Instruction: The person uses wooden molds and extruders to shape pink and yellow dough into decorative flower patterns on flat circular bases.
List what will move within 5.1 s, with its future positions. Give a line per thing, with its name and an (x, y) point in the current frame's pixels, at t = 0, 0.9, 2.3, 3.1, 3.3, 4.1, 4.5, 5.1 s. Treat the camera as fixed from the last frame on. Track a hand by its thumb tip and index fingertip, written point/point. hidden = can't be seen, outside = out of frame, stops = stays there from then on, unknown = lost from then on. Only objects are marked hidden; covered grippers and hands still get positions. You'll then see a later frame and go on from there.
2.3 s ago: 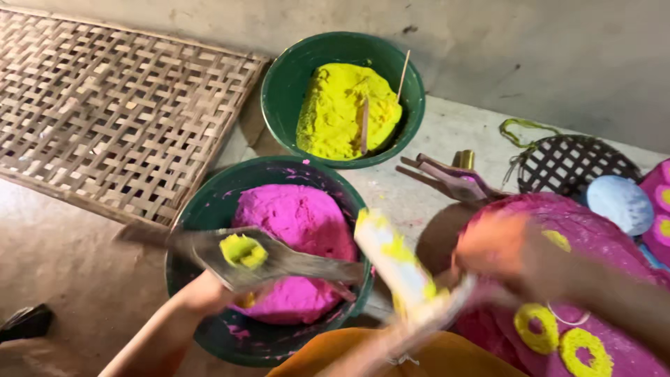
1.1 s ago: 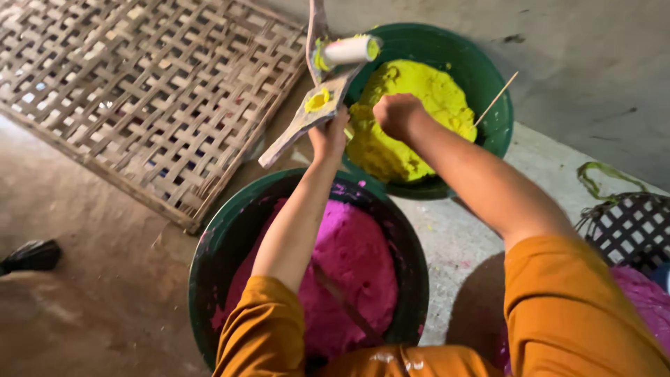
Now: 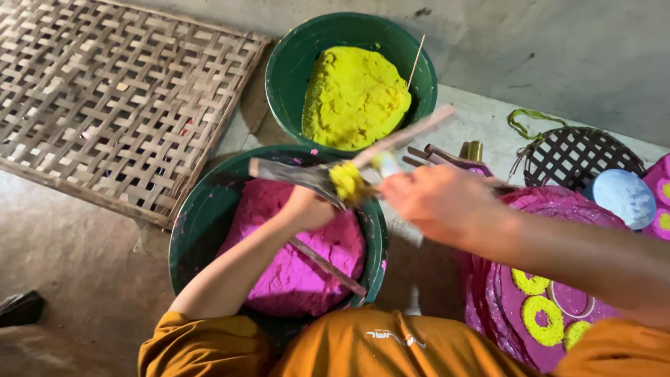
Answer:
wooden press with brass nozzle for yellow dough: (343, 178) (327, 188) (275, 93) (469, 307) (502, 342) (657, 274) (616, 252) (617, 239)
wooden spatula for yellow dough: (368, 188) (373, 178) (353, 153) (369, 110) stops
left hand: (353, 195)/(355, 169) (339, 198)/(327, 149) (296, 113)/(279, 85) (448, 305)/(450, 270) (490, 340)/(504, 331) (598, 177)/(618, 191) (552, 169)/(567, 180) (564, 158)/(577, 168)
right hand: (402, 201)/(397, 192) (451, 198)/(432, 186) (383, 180)/(371, 164) (553, 359)/(559, 346) outside/(593, 358) outside (669, 282)/(652, 333) (662, 272)/(641, 307)

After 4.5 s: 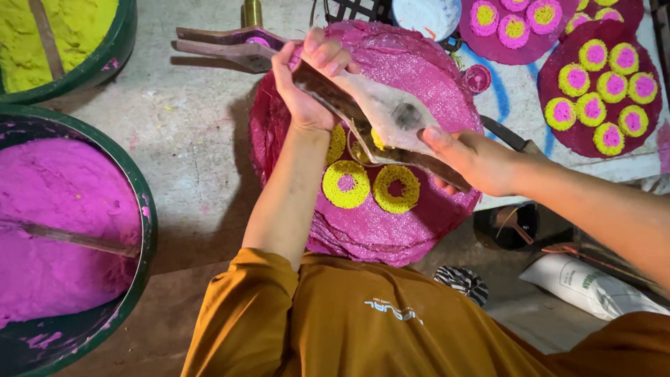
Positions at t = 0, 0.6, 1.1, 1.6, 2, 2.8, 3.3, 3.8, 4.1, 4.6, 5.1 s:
wooden press with brass nozzle for yellow dough: (385, 120) (383, 104) (484, 106) (558, 167) (576, 193) (569, 166) (539, 165) (514, 152) (420, 153) (349, 166) (364, 150)
thin white ring mold: (368, 147) (368, 147) (368, 147) (378, 146) (433, 154) (427, 180) (427, 180) (348, 197) (348, 191) stops
left hand: (290, 45)/(310, 53) (296, 23)/(314, 32) (386, 85)/(395, 50) (379, 172)/(381, 100) (426, 180)/(440, 99) (280, 188)/(269, 157) (334, 157)/(332, 129) (323, 219)/(329, 210) (320, 171)/(323, 116) (194, 144)/(242, 151) (222, 129)/(262, 139)
right hand: (433, 131)/(442, 183) (425, 124)/(430, 161) (536, 133)/(494, 158) (607, 226)/(515, 202) (604, 256)/(519, 226) (596, 217)/(510, 199) (571, 217)/(497, 192) (549, 199)/(474, 179) (481, 174)/(433, 193) (393, 158)/(430, 182) (401, 152)/(416, 158)

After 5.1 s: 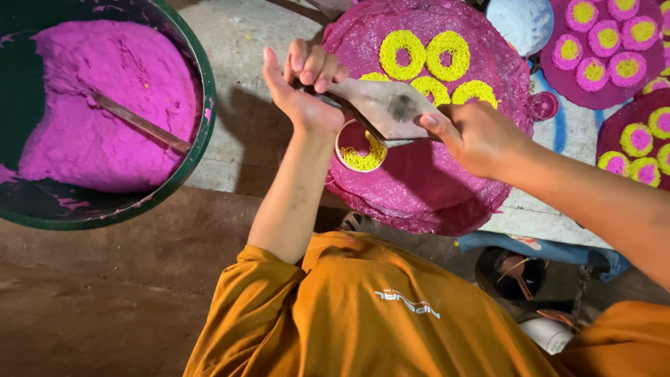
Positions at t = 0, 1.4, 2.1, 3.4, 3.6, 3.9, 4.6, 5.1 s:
wooden press with brass nozzle for yellow dough: (387, 110) (564, 183) (332, 283) outside outside outside outside outside
thin white ring mold: (361, 146) (404, 164) (382, 162) stops
left hand: (263, 51)/(296, 72) (411, 189)/(401, 143) (359, 299)/(380, 266) outside outside outside outside outside
right hand: (422, 120)/(437, 138) (592, 234)/(518, 223) (410, 314)/(410, 236) outside outside outside outside outside

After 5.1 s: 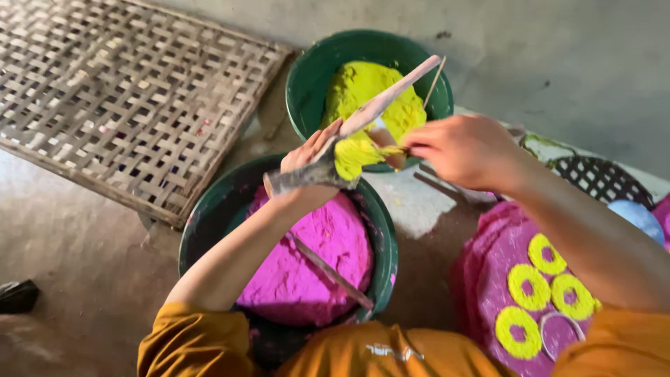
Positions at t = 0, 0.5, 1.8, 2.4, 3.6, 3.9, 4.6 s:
wooden press with brass nozzle for yellow dough: (343, 155) (326, 179) (337, 185) (300, 129) (218, 138) (355, 157) outside
wooden spatula for yellow dough: (389, 152) (374, 169) (352, 191) (338, 181) (370, 130) (394, 137) (459, 154)
left hand: (353, 167)/(341, 123) (337, 187)/(327, 151) (341, 186)/(335, 143) (314, 140)/(293, 107) (251, 155)/(233, 128) (356, 207)/(363, 184) outside
right hand: (410, 156)/(402, 151) (450, 193)/(425, 179) (367, 201)/(367, 193) (373, 204)/(362, 177) (367, 140)/(360, 132) (431, 136)/(434, 83) outside

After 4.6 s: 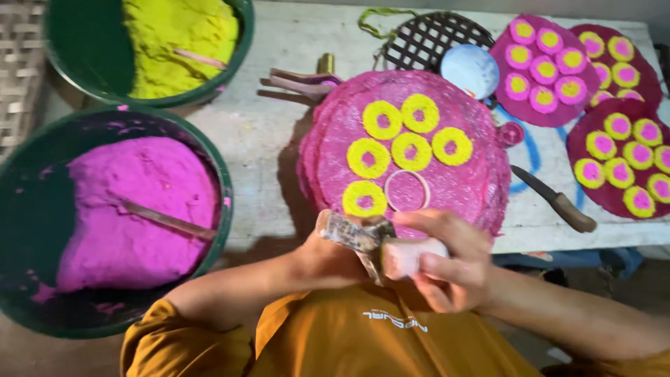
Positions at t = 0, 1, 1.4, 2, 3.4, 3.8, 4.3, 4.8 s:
wooden press with brass nozzle for yellow dough: (379, 249) (542, 137) (435, 148) (395, 127) (483, 120) (565, 126) (520, 154) (431, 154)
thin white ring mold: (407, 192) (407, 192) (407, 192) (407, 192) (381, 155) (414, 172) (428, 183) (428, 183)
stack of round pink mesh mats: (406, 159) (400, 166) (420, 156) stops
left hand: (382, 264)/(391, 242) (332, 211)/(316, 182) (327, 99)/(348, 68) (309, 85)/(319, 85) (393, 165)/(377, 113) (413, 204)/(405, 135) (431, 174)/(423, 115) (333, 109)/(361, 122)
right hand: (416, 265)/(427, 256) (546, 211)/(505, 163) (508, 171)/(446, 186) (444, 130)/(448, 170) (542, 138)/(494, 159) (634, 164)/(546, 181) (589, 183)/(522, 195) (471, 160)/(479, 189)

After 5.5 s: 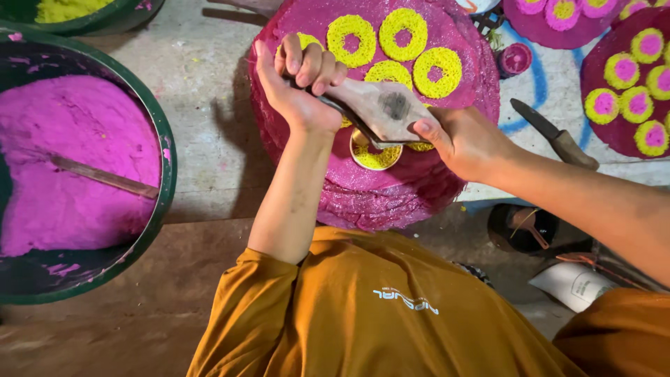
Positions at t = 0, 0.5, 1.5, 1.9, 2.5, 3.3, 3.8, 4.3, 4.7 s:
wooden press with brass nozzle for yellow dough: (379, 113) (507, 107) (528, 155) (500, 148) (569, 64) (481, 172) (466, 182) stops
wooden press with brass nozzle for pink dough: (251, 4) (251, 4) (251, 4) (251, 4) (251, 4) (253, 22) outside (273, 56) (266, 32)
thin white ring mold: (376, 146) (379, 149) (294, 128) (278, 133) (228, 190) (217, 205) (209, 215) hidden hidden
left hand: (259, 45)/(292, 74) (390, 158)/(366, 93) (305, 157)/(269, 76) (290, 159)/(239, 79) (250, 200)/(190, 162) (256, 47)/(242, 1) outside outside outside
right hand: (417, 123)/(417, 129) (567, 141)/(508, 168) (566, 197)/(493, 195) (533, 194)/(471, 193) (536, 113)/(529, 121) (466, 195)/(490, 190) (421, 110)/(454, 69) (357, 75)/(345, 116) (323, 42)/(341, 80)

